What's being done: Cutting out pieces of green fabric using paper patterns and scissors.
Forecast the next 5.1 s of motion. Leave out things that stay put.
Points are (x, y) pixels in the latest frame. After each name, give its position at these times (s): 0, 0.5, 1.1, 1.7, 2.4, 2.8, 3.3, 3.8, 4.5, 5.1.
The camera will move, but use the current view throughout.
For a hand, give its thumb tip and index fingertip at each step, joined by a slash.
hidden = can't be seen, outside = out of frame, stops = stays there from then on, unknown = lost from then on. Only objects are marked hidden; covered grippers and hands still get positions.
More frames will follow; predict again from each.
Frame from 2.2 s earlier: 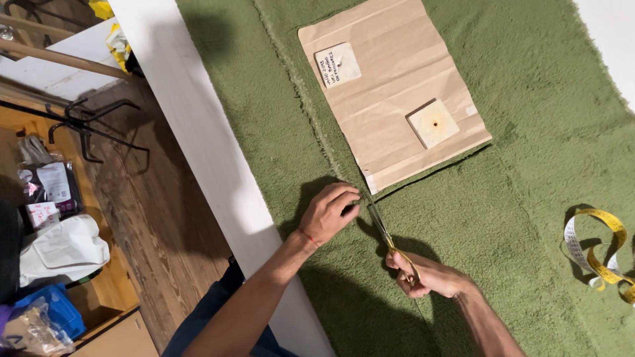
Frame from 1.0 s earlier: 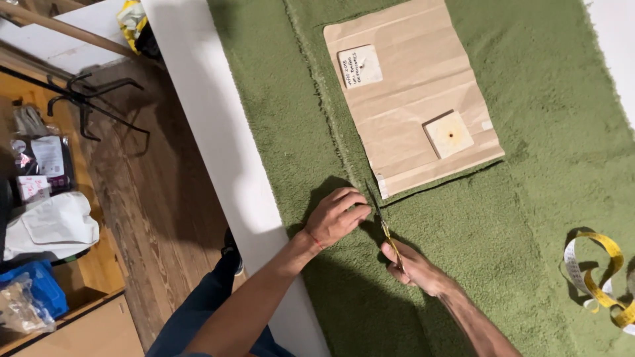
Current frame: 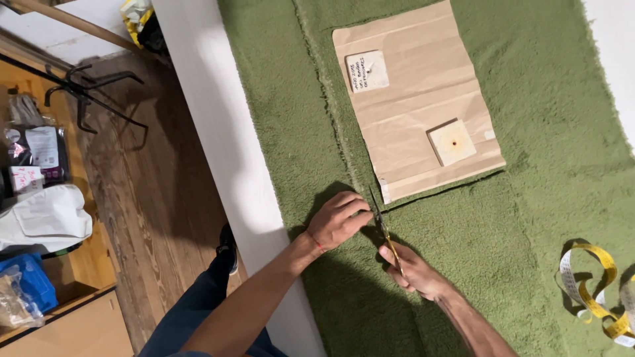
gold-handled scissors: (385, 232) (386, 224) (381, 206) (376, 185) (370, 160) (366, 148) (362, 143) (360, 132) (352, 113) (348, 106)
left hand: (365, 219)/(369, 214) (364, 220)/(370, 213) (363, 220)/(368, 213) (364, 226)/(366, 214) (365, 223)/(364, 205) (364, 222)/(366, 200) (363, 220)/(365, 197) (362, 220)/(365, 198) (361, 219)/(365, 198) (353, 193)/(353, 179)
right hand: (386, 250)/(384, 262) (387, 240)/(382, 253) (382, 221)/(382, 237) (380, 201)/(372, 215) (371, 172)/(371, 190) (370, 159)/(367, 178) (361, 149)/(361, 159) (357, 141)/(355, 147) (350, 118)/(350, 134) (345, 113)/(344, 127)

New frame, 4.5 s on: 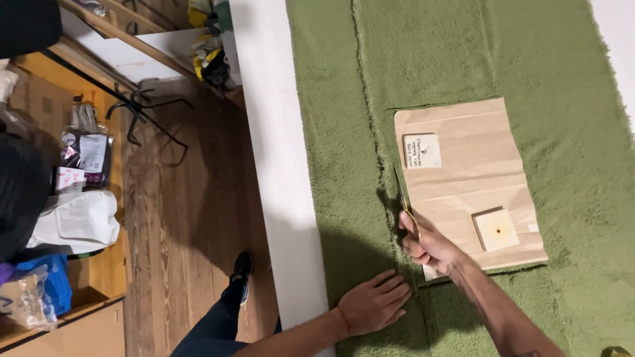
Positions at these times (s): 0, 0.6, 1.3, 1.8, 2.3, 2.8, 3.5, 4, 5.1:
gold-handled scissors: (406, 208) (408, 199) (407, 169) (405, 151) (399, 142) (396, 126) (392, 105) (385, 95) (403, 120)
left hand: (402, 314)/(408, 293) (398, 288)/(399, 273) (386, 218)/(387, 188) (387, 215)/(386, 189) (387, 218)/(387, 189) (388, 221)/(387, 191) (388, 221)/(390, 189) (387, 220)/(390, 189) (377, 126)/(358, 103)
right hand: (404, 214)/(400, 225) (401, 209)/(395, 219) (397, 190)/(392, 207) (394, 180)/(382, 187) (391, 165)/(386, 184) (389, 154)/(388, 173) (387, 138)/(387, 159) (384, 130)/(384, 150) (411, 143)/(410, 168)

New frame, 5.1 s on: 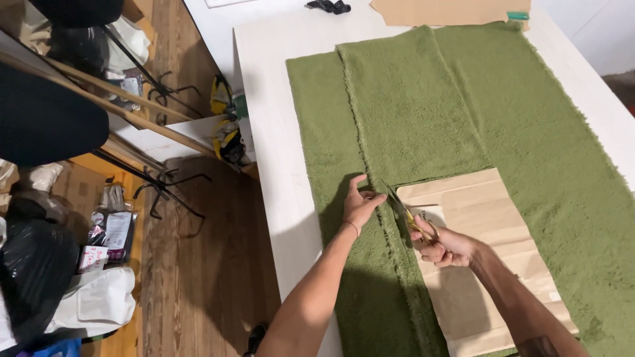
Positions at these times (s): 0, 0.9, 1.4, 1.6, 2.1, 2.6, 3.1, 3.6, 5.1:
gold-handled scissors: (409, 215) (403, 191) (396, 190) (430, 200) outside outside outside stops
narrow green fabric strip: (401, 263) (397, 249) (403, 251) (402, 265) (424, 328) outside outside outside hidden
left hand: (385, 198)/(366, 176) (384, 199)/(360, 183) (384, 206)/(366, 189) (384, 218)/(381, 200) (401, 267)/(405, 257) outside outside outside outside
right hand: (419, 216)/(421, 240) (415, 202)/(425, 210) (405, 202)/(405, 207) (428, 219)/(427, 225) outside outside outside outside outside

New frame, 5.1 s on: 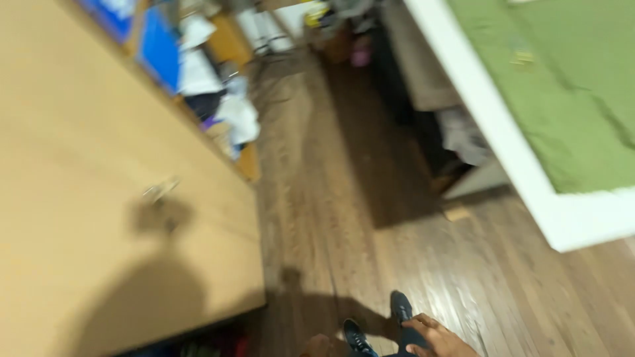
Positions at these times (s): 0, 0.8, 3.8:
left hand: (338, 334)/(333, 328) (516, 349)/(514, 337) outside
right hand: (410, 348)/(405, 324) outside outside

